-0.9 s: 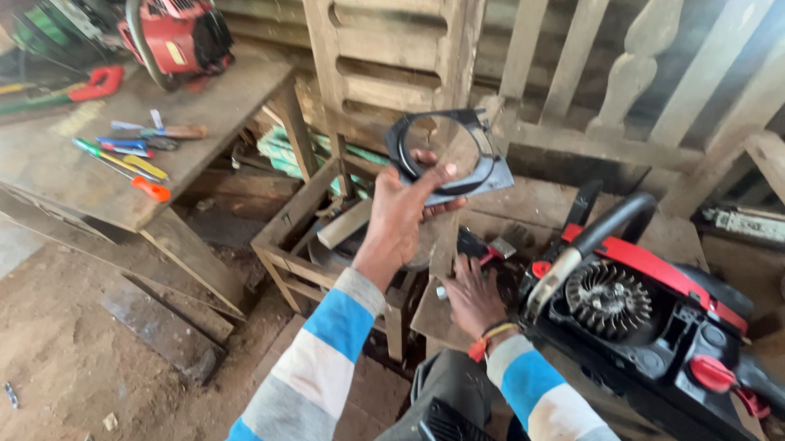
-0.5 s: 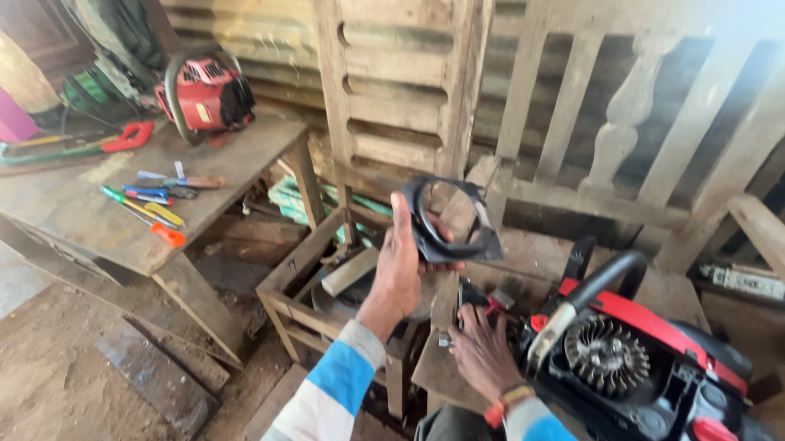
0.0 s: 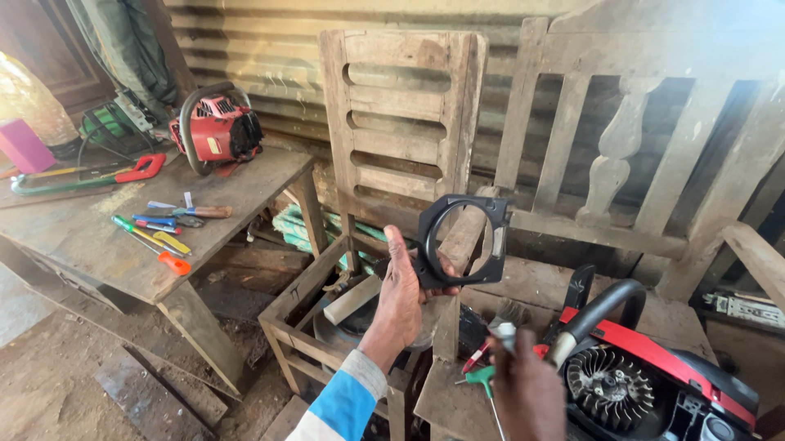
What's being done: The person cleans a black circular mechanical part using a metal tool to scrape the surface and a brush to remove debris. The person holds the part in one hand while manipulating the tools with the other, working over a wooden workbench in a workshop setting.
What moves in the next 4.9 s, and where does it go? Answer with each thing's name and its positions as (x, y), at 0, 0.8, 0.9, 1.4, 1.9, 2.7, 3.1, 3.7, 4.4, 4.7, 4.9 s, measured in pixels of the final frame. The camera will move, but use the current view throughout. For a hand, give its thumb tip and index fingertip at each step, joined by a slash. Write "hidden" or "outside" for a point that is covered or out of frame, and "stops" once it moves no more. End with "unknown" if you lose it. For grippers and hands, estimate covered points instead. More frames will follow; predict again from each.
black plastic ring-shaped shroud: (462, 241) (466, 230) (458, 236) (428, 224) (433, 220) (436, 217) (436, 217) (447, 225) (459, 227) stops
metal socket wrench screwdriver: (504, 334) (543, 274) (534, 272) (538, 308) (481, 311) (488, 308) (495, 314) (500, 309) (490, 319) (494, 316) (504, 317)
left hand: (386, 232)/(440, 262) (458, 257)/(472, 255) (446, 248)/(462, 250) (434, 243)/(446, 239) (442, 248)/(453, 240) (443, 248)/(453, 240) (442, 249)/(451, 242) (440, 249)/(429, 229) (446, 247)/(441, 220) (435, 241)/(445, 222) (432, 238)/(446, 222)
right hand: (497, 343)/(509, 345) (517, 256)/(517, 257) (508, 263)/(505, 264) (522, 310)/(538, 284) (479, 324)/(485, 288) (482, 321)/(491, 291) (493, 325)/(498, 300) (498, 328)/(505, 291) (489, 332)/(489, 303) (492, 328)/(490, 300) (504, 333)/(502, 307)

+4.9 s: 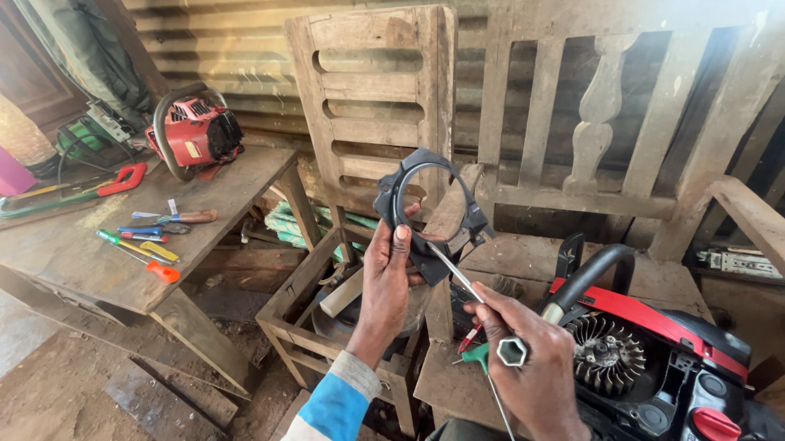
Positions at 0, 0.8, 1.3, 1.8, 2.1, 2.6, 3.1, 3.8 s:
black plastic ring-shaped shroud: (432, 211) (439, 214) (436, 212) (438, 218) (428, 227) (429, 229) (432, 230) (436, 233)
metal socket wrench screwdriver: (478, 298) (465, 278) (484, 299) (515, 296) (491, 305) (481, 311) (482, 311) (489, 311)
left hand: (401, 224)/(417, 206) (408, 229)/(429, 217) (404, 226)/(426, 220) (408, 227)/(428, 222) (386, 228)/(408, 225) stops
right hand: (481, 313)/(477, 287) (463, 290)/(461, 264) (486, 310)/(480, 285) (517, 306)/(512, 285) (493, 319)/(491, 298) (484, 325)/(482, 304) (487, 324)/(484, 303) (495, 324)/(491, 303)

